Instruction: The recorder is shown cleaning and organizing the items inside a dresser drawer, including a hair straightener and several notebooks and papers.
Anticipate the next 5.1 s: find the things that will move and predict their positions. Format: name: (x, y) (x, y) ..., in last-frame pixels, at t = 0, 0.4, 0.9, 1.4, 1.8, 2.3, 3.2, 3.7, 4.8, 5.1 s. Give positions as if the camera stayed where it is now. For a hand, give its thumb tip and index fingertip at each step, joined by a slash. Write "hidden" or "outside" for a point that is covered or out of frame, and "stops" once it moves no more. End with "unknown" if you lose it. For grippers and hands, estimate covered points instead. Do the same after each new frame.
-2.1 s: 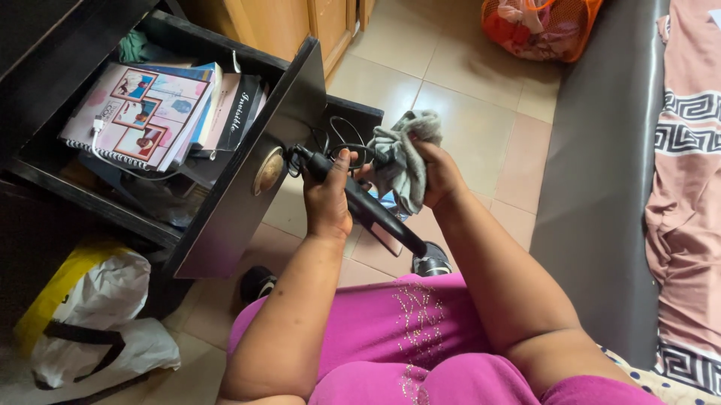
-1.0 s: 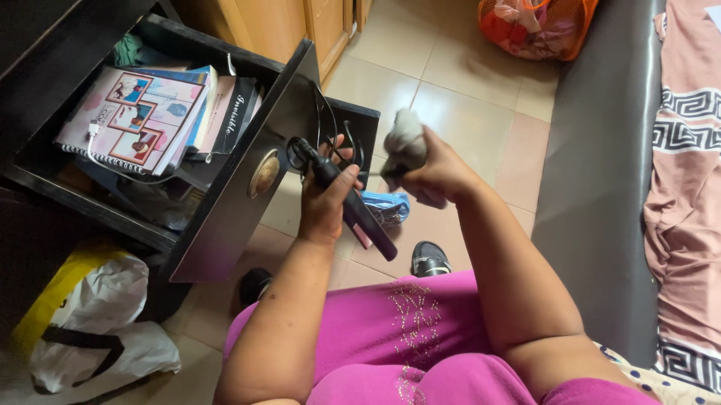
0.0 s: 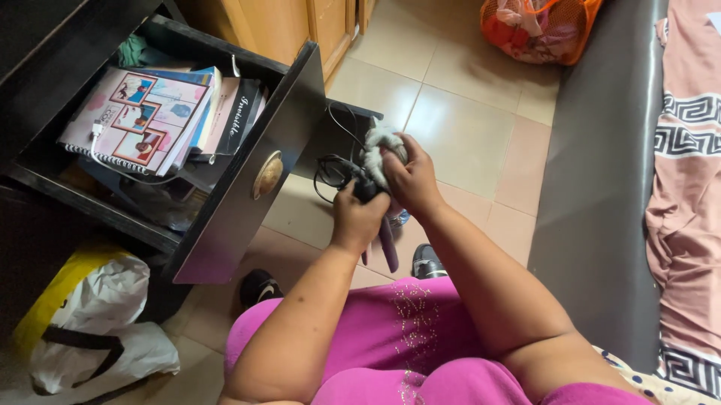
black hair straightener with cord: (375, 211) (383, 216) (370, 212) (382, 223) (375, 221) (374, 214) (364, 198) (364, 190) (352, 198) (350, 199)
grey cleaning cloth: (383, 152) (403, 152) (435, 135) (381, 141) (381, 147) (399, 141) (379, 153) (406, 144) (406, 174) (398, 175)
left hand: (384, 192)/(385, 186) (395, 189)/(396, 185) (366, 178)/(366, 177) (367, 178)/(372, 176) (370, 177)/(373, 169) (366, 178)/(373, 171) (380, 187)/(369, 180) (378, 185)/(367, 178) (395, 203)/(384, 183) (385, 191)/(376, 180)
right hand: (383, 154)/(380, 139) (415, 125)/(408, 123) (467, 109)/(459, 98) (390, 166)/(376, 148) (389, 152)/(388, 127) (422, 130)/(409, 131) (382, 157)/(385, 136) (430, 132)/(424, 116) (416, 168)/(396, 150) (411, 163)/(393, 148)

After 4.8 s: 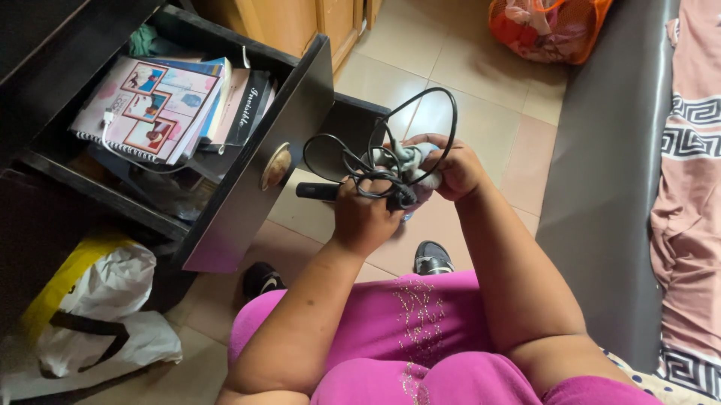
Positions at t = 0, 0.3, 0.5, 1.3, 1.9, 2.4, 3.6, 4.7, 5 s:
black hair straightener with cord: (358, 194) (356, 195) (356, 194) (374, 190) (384, 215) (339, 279) (382, 151) (437, 191) (436, 184)
grey cleaning cloth: (412, 171) (404, 172) (418, 157) (440, 197) (436, 225) stops
left hand: (401, 200)/(391, 179) (391, 188)/(383, 177) (384, 185)/(373, 183) (389, 184)/(383, 178) (406, 212)/(395, 197) (332, 236)/(316, 189) (309, 218)/(290, 188) (347, 183)/(331, 181) (367, 208)/(366, 203)
right hand: (423, 164)/(403, 146) (418, 160)/(399, 144) (426, 152)/(417, 136) (450, 160)/(466, 150) (420, 221)/(399, 174) (391, 223)/(389, 194) (373, 232)/(395, 225) (495, 212)/(447, 260) (485, 208)/(447, 244)

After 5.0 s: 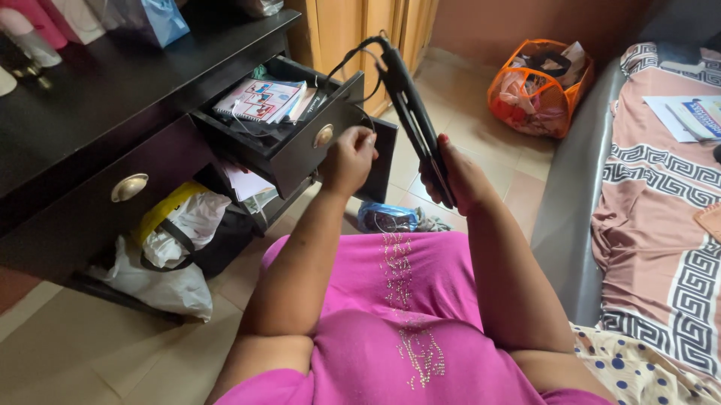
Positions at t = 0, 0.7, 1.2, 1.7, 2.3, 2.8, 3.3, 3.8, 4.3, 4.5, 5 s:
black hair straightener with cord: (417, 121) (389, 167) (431, 102) (411, 156) (398, 176) (421, 145) (433, 107) (440, 139) (460, 92) (478, 98) (403, 172)
left hand: (375, 136)/(375, 137) (361, 127)/(358, 116) (393, 168)/(388, 160) (361, 130)/(363, 134) (377, 137)/(365, 127) (378, 148)/(374, 143) (400, 156)/(407, 163) (367, 129)/(369, 118) (411, 182)/(415, 185) (398, 196)/(398, 194) (368, 132)/(369, 125)
right hand: (445, 136)/(423, 168) (420, 182)/(431, 158) (437, 143)/(460, 137) (434, 190)/(441, 165) (434, 197)/(442, 175) (451, 161)/(471, 152) (445, 158)/(444, 148) (466, 156)/(485, 134) (466, 149)/(473, 133) (481, 139)/(496, 132) (434, 191)/(438, 167)

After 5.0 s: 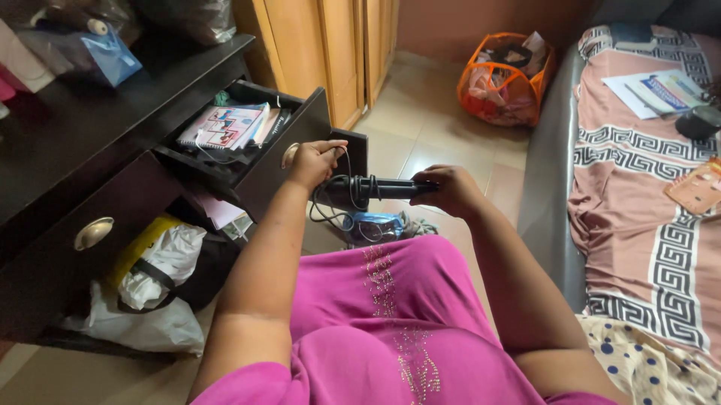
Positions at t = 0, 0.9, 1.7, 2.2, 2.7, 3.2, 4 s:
black hair straightener with cord: (381, 188) (407, 141) (422, 110) (374, 195) (371, 151) (302, 182) (196, 213)
left hand: (342, 150)/(342, 142) (373, 142)/(378, 135) (359, 187)/(361, 185) (339, 149)/(330, 149) (356, 183)/(356, 173) (301, 173)/(301, 174) (163, 215)/(167, 194)
right hand: (414, 204)/(415, 179) (419, 165)/(430, 164) (433, 150)/(445, 141) (415, 214)/(408, 190) (391, 181)/(405, 160) (330, 223)/(325, 189) (196, 263)/(173, 171)

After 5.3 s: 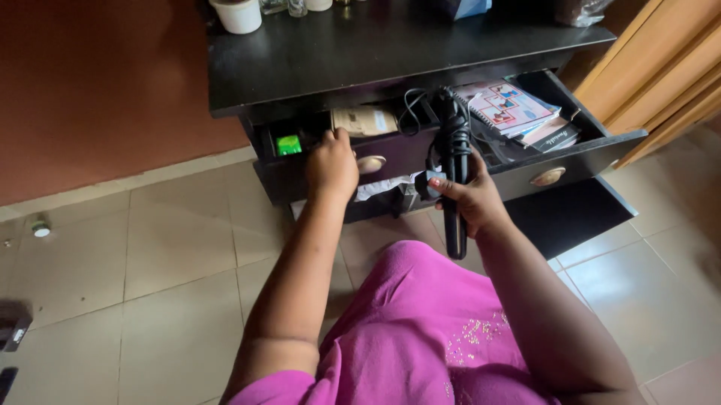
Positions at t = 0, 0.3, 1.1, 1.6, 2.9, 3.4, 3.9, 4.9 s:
black hair straightener with cord: (454, 169) (462, 179) (347, 141) (315, 133) (303, 140) (303, 140) hidden hidden
black dresser drawer with brass handle: (355, 155) (360, 180) (351, 192) (356, 181) (362, 185) (356, 169) (349, 159) (346, 133)
left hand: (347, 148)/(341, 141) (360, 175)/(350, 167) (361, 211)/(354, 195) (359, 211)/(357, 196) (340, 187)/(336, 172) (354, 185)/(343, 152) (331, 170)/(312, 145) (329, 144)/(311, 123)
right hand: (431, 184)/(457, 144) (438, 188)/(460, 148) (344, 166)/(339, 135) (320, 151)/(320, 117) (358, 164)/(356, 159) (359, 176)/(361, 156) (373, 175)/(373, 141) (382, 160)/(379, 137)

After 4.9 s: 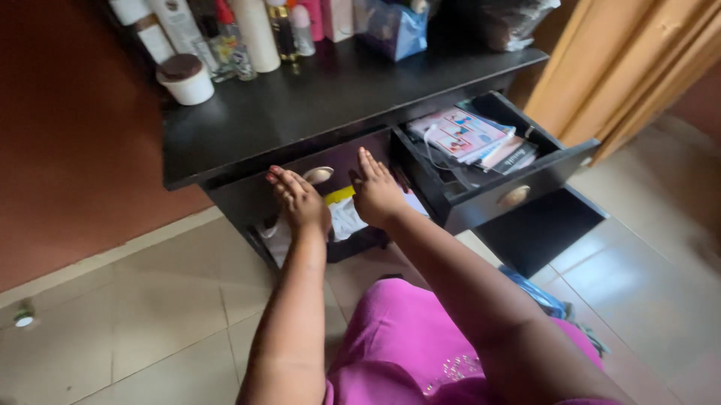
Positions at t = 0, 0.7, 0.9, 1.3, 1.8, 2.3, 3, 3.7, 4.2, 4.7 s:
black dresser drawer with brass handle: (317, 177) (340, 157) stops
stack of notebooks and books: (467, 137) (467, 137) (467, 137) (468, 126) (463, 129) (475, 121) (483, 119) (476, 114) stops
white sheets of paper: hidden hidden hidden hidden (485, 165) (485, 165) (485, 165) (471, 168) (470, 133) (477, 134)
left hand: (305, 187)/(284, 170) (433, 172)/(434, 163) (439, 168)/(439, 162) (454, 145)/(459, 133) (452, 142)/(461, 125) (448, 136)/(450, 110) (453, 137)/(454, 112) (449, 142)/(449, 109) (445, 139)/(445, 107) (445, 138)/(438, 114)
right hand: (358, 194)/(352, 173) (441, 199)/(452, 196) (447, 203)/(454, 195) (495, 161)/(494, 151) (525, 139)/(519, 125) (508, 157)/(507, 149) (487, 118)/(481, 131) (474, 149)/(477, 146) (469, 161)/(470, 156) (481, 139)/(505, 138)

